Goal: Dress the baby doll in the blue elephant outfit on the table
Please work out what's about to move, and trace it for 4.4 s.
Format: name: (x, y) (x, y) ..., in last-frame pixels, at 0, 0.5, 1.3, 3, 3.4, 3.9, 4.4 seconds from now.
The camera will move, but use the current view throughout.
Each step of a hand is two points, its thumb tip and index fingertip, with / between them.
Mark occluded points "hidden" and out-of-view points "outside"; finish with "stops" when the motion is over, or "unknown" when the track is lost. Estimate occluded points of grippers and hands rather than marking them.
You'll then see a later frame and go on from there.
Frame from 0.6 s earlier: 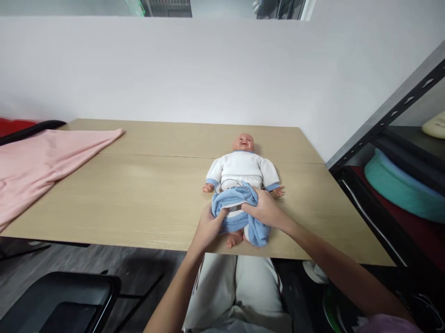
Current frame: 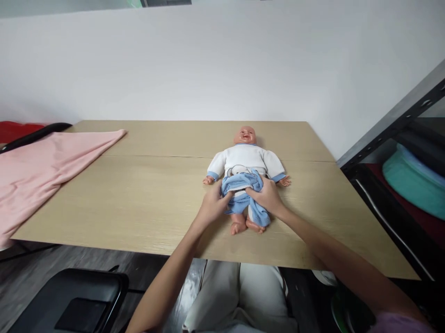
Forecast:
blue elephant outfit: (245, 195) (240, 215) (242, 222) (258, 205) (261, 209) stops
left hand: (234, 190)/(232, 187) (228, 217)/(226, 209) (228, 226)/(229, 220) (262, 199)/(261, 188) (253, 213)/(256, 204) (261, 206)/(262, 202) (242, 216)/(252, 209)
right hand: (247, 187)/(247, 182) (242, 214)/(240, 207) (244, 226)/(242, 212) unknown

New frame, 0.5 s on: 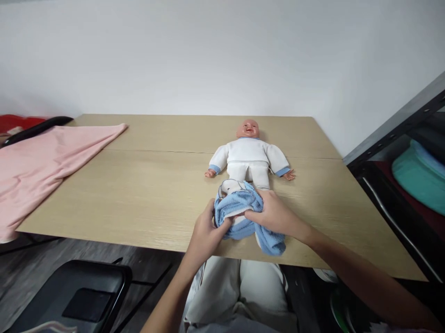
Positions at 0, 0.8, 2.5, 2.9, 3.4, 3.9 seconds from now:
blue elephant outfit: (243, 212) (245, 219) (262, 202) (266, 206) stops
left hand: (231, 214)/(229, 206) (230, 223)/(232, 217) (267, 196)/(265, 185) (257, 210)/(260, 201) (265, 203)/(267, 199) (246, 213)/(256, 206)
right hand: (245, 211)/(243, 204) (247, 223)/(245, 209) unknown

